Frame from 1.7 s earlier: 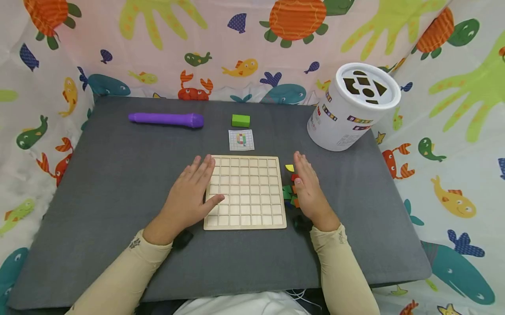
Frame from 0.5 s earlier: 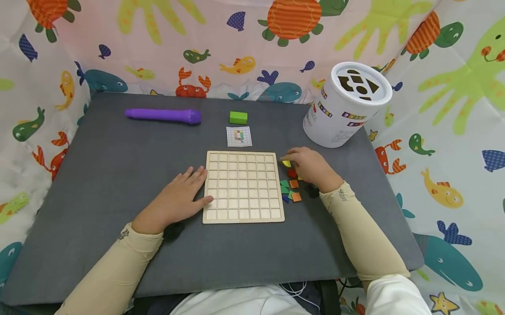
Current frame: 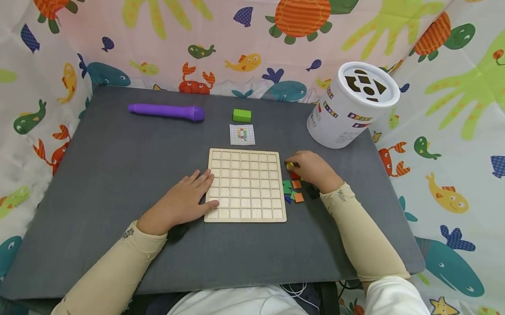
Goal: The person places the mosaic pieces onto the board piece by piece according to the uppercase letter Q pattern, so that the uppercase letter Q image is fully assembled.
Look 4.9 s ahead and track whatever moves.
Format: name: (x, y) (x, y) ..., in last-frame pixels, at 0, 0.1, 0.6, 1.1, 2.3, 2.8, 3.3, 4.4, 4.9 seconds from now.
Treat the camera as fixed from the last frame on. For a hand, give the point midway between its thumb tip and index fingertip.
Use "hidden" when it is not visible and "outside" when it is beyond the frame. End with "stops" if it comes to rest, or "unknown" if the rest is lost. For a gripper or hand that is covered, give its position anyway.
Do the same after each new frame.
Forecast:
yellow quarter-circle tile: (290, 165) (289, 165) (267, 161) (234, 164) stops
red square tile: hidden hidden hidden (312, 179) hidden (311, 178) (303, 173) (248, 165) (244, 163)
right hand: (289, 166) (289, 166) (270, 163) (239, 166) (264, 156) (311, 176) (305, 175) (251, 168) (247, 163)

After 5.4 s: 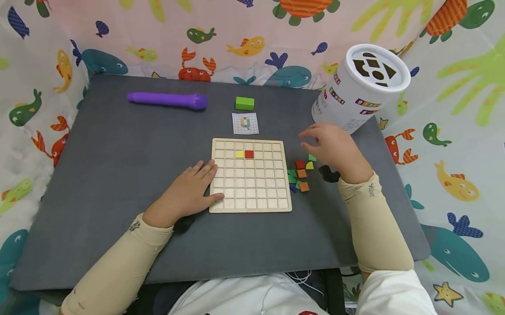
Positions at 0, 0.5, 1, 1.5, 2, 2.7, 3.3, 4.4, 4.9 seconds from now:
yellow quarter-circle tile: (309, 165) (312, 166) (278, 157) (258, 155) stops
orange square tile: (301, 173) (301, 173) hidden hidden hidden (301, 173) (296, 168) (244, 163) (240, 162)
right hand: (301, 143) (310, 167) (276, 158) (258, 158) (268, 137) (302, 175) (296, 170) (247, 165) (251, 157)

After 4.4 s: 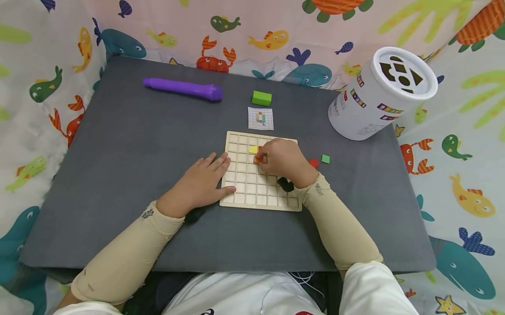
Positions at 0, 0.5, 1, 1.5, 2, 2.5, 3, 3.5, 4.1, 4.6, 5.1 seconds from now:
orange square tile: hidden hidden (314, 187) (300, 176) (264, 168) (250, 168) stops
right hand: (261, 162) (267, 154) (318, 183) (303, 179) (268, 173) (252, 163) (312, 169) (307, 179) (308, 169) (309, 172) (310, 173)

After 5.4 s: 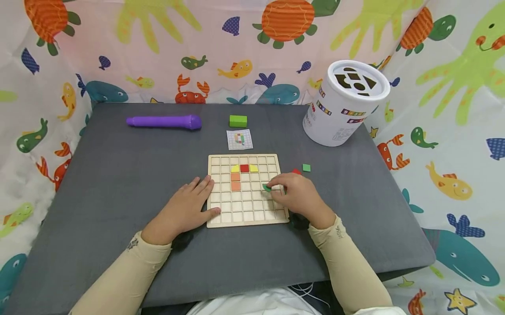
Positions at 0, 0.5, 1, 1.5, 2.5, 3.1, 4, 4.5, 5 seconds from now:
green quarter-circle tile: (267, 187) (235, 195) stops
red square tile: (297, 172) (297, 172) (291, 174) (284, 176) (246, 193) stops
green square tile: (306, 168) (306, 168) hidden hidden (306, 167) (297, 171) (254, 174) stops
green square tile: (297, 197) (297, 197) (297, 197) (297, 197) (297, 197) (297, 197) (297, 197) (297, 195) (257, 185)
right hand: (272, 189) (241, 198) (284, 168) (281, 178) (303, 164) (296, 169) (278, 176) (298, 197) (261, 185)

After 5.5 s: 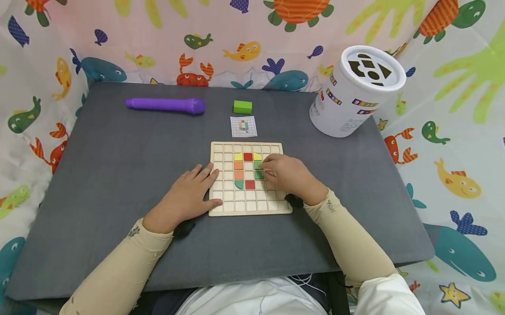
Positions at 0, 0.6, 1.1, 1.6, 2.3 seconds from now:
right hand: (264, 170) (297, 176) (293, 185) (290, 180) unknown

